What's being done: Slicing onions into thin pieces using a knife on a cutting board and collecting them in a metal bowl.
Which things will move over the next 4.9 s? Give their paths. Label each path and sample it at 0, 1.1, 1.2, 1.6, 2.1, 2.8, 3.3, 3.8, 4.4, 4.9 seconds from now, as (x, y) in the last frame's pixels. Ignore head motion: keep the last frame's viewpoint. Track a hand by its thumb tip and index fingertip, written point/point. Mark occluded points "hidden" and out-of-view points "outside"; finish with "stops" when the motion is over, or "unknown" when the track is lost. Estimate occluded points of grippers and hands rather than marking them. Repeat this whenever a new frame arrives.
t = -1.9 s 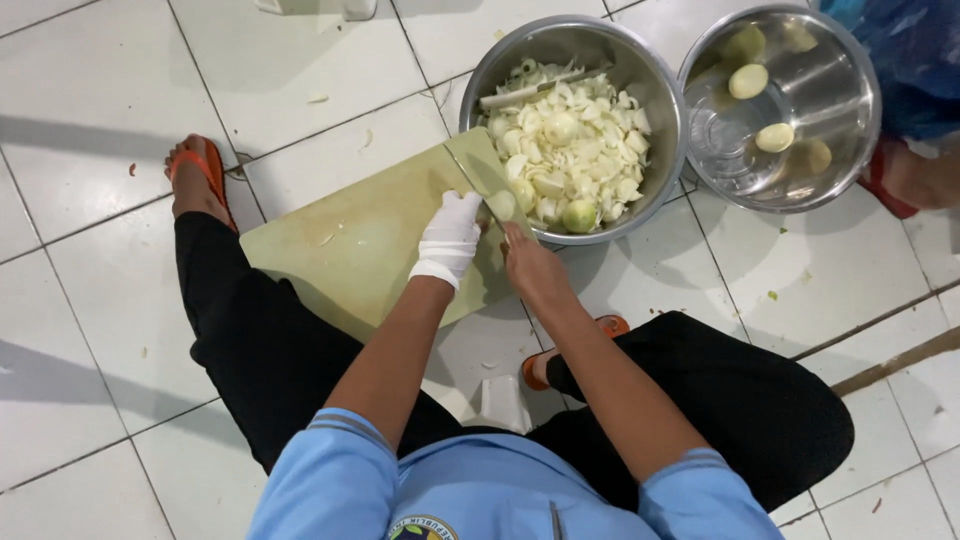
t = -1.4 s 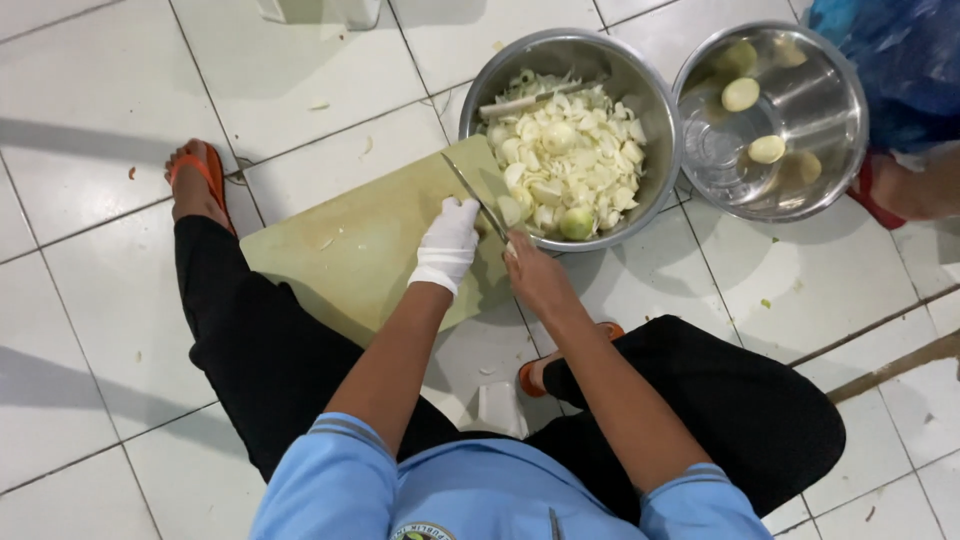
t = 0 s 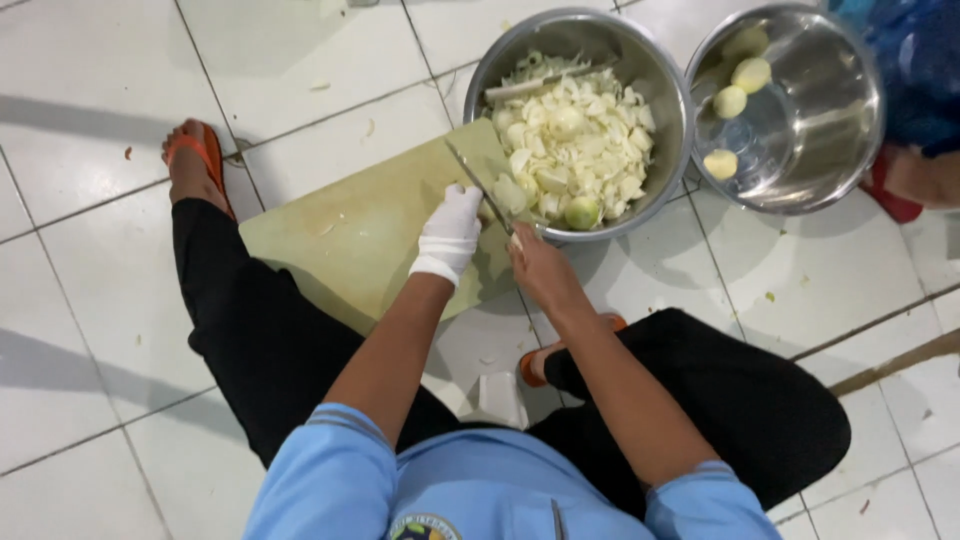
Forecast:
kitchen knife with pale handle: (485, 195) (509, 187) (509, 186) (513, 201) (532, 202) (507, 212) (498, 207) (496, 206) (489, 202) (486, 207)
left hand: (471, 220)/(474, 208) (482, 223)/(475, 202) (484, 225)/(472, 197) (483, 228)/(469, 200) (472, 230)/(461, 203) (487, 230)/(473, 194) (488, 222)/(477, 194) stops
right hand: (516, 246)/(516, 225) (522, 232)/(525, 213) (527, 229)/(530, 206) (523, 251)/(534, 229) (545, 254)/(551, 228) (528, 268)/(532, 245) (526, 263)/(526, 241) (521, 256)/(516, 239) (514, 248)/(513, 238) (519, 259)/(516, 245)

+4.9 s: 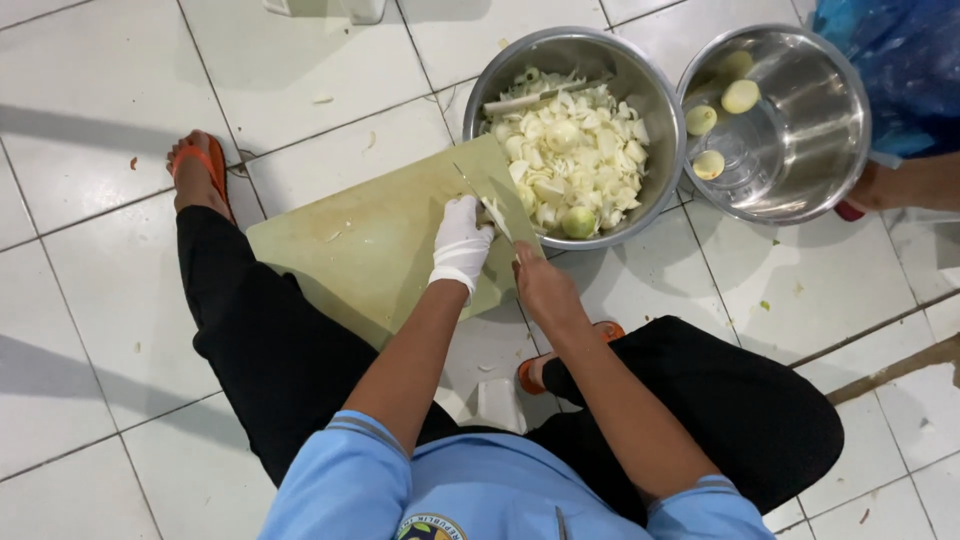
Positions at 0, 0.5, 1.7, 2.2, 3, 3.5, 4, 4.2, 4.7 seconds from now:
kitchen knife with pale handle: (489, 213) (499, 211) (546, 203) (493, 225) (497, 226) (496, 226) (485, 219) (481, 220) (500, 206)
left hand: (493, 227)/(481, 214) (492, 230)/(481, 206) (492, 232)/(492, 215) (467, 225)/(462, 207) (475, 221)/(463, 213) (470, 233)/(466, 203) (479, 226)/(472, 210) stops
right hand: (522, 264)/(518, 251) (527, 248)/(522, 234) (548, 237)/(553, 219) (505, 267)/(504, 246) (515, 270)/(513, 247) (510, 270)/(512, 250) (509, 271)/(511, 252) (508, 276)/(510, 251) (517, 245)/(518, 234)

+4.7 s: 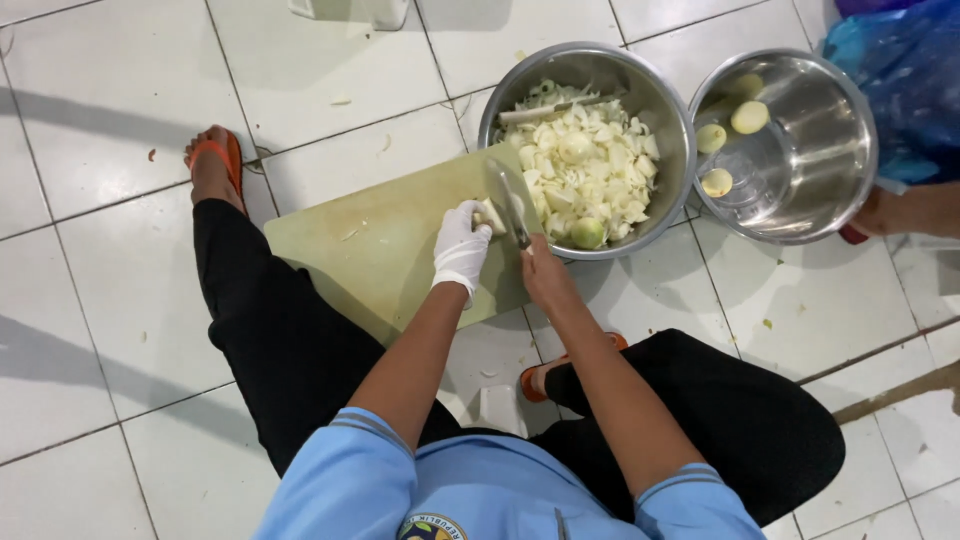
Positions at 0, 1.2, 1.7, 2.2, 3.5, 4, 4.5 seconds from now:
kitchen knife with pale handle: (511, 212) (494, 223) (505, 228) (504, 227) (521, 253) (521, 282) (519, 268)
right hand: (527, 250)/(528, 239) (519, 275)/(520, 260) (530, 252)/(528, 272) (530, 272)/(528, 256) (522, 283)/(521, 282) (521, 315)/(514, 319) (524, 296)/(519, 294)

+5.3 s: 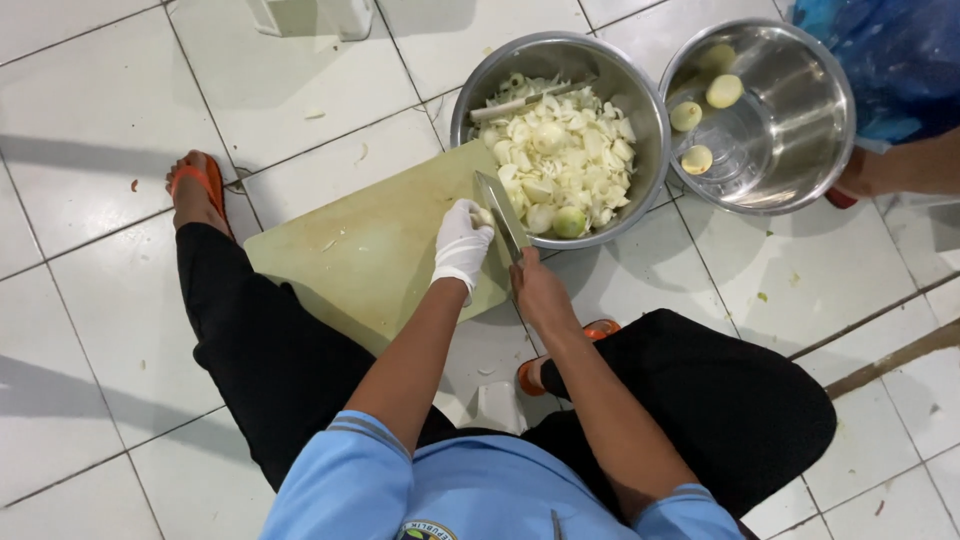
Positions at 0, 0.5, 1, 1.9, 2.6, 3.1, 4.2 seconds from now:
kitchen knife with pale handle: (506, 222) (504, 215) (497, 215) (495, 215) (496, 215) (484, 217) (492, 228)
left hand: (491, 228)/(482, 219) (492, 237)/(484, 225) (492, 237)/(483, 224) (493, 234)/(481, 223) (492, 235)/(481, 221) (487, 227)/(470, 212) (469, 244)/(467, 230)
right hand: (519, 270)/(524, 255) (524, 261)/(525, 260) (518, 257)/(518, 261) (523, 253)/(517, 262) (514, 258)/(516, 253) (508, 245)/(500, 260) (506, 258)/(513, 253)

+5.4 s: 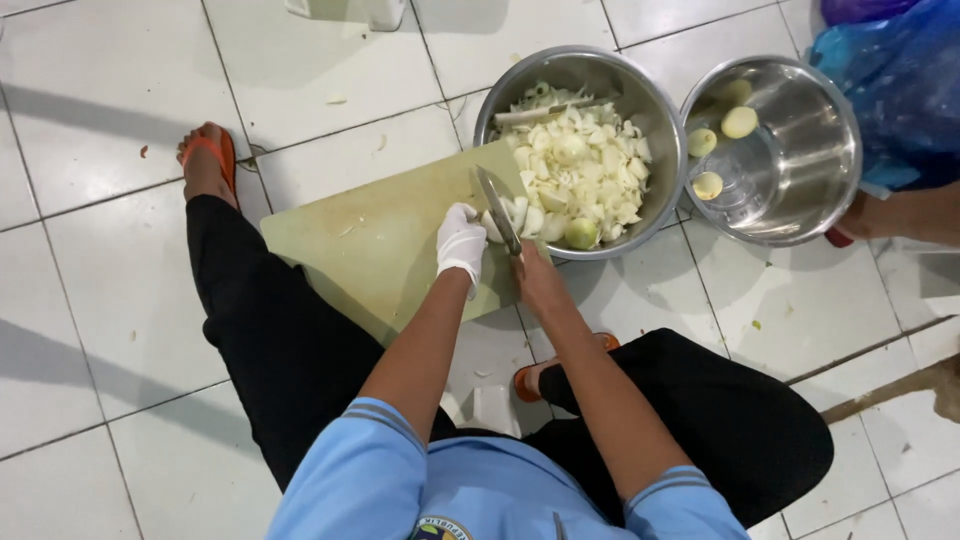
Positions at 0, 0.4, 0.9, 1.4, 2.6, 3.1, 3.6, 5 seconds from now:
kitchen knife with pale handle: (501, 214) (498, 210) (499, 211) (501, 211) (562, 222) (550, 219) (704, 230) (754, 213)
whole peeled onion: (573, 147) (573, 147) (573, 147) (573, 147) (573, 147) (573, 147) (573, 147) (618, 153)
left hand: (476, 230)/(479, 216) (482, 225)/(483, 213) (476, 226)/(478, 214) (478, 223)/(479, 211) (487, 323)/(500, 281) (490, 316)/(497, 277) (564, 217)/(575, 207) (620, 138)/(621, 137)
right hand: (514, 258)/(516, 247) (513, 257)/(524, 244) (514, 255)/(516, 243) (517, 256)/(519, 245) (570, 225)/(561, 238) (571, 266)/(581, 251) (741, 285)/(743, 261) (787, 280)/(793, 256)

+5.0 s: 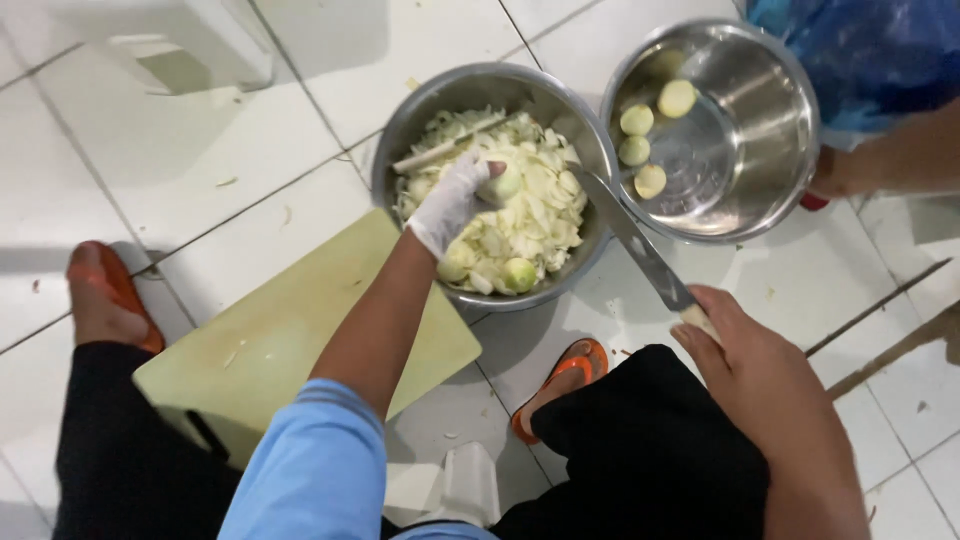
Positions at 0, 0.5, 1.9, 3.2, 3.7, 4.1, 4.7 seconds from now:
kitchen knife with pale handle: (642, 252) (431, 267) (315, 330) (354, 337) (378, 380) (415, 282) (425, 242)
whole peeled onion: (499, 181) (365, 301) (316, 333) (344, 320) (321, 317) (383, 319) (416, 320)
left hand: (496, 167)/(502, 160) (359, 276)/(368, 271) (338, 353)/(311, 331) (378, 327)/(346, 292) (340, 324)/(322, 295) (374, 303)/(381, 280) (396, 321)/(404, 261)
right hand: (685, 335)/(694, 297) (468, 333)/(464, 303) (367, 370)/(376, 351) (367, 363)/(381, 348) (430, 417)/(431, 373) (426, 366)/(439, 308) (423, 360)/(436, 281)

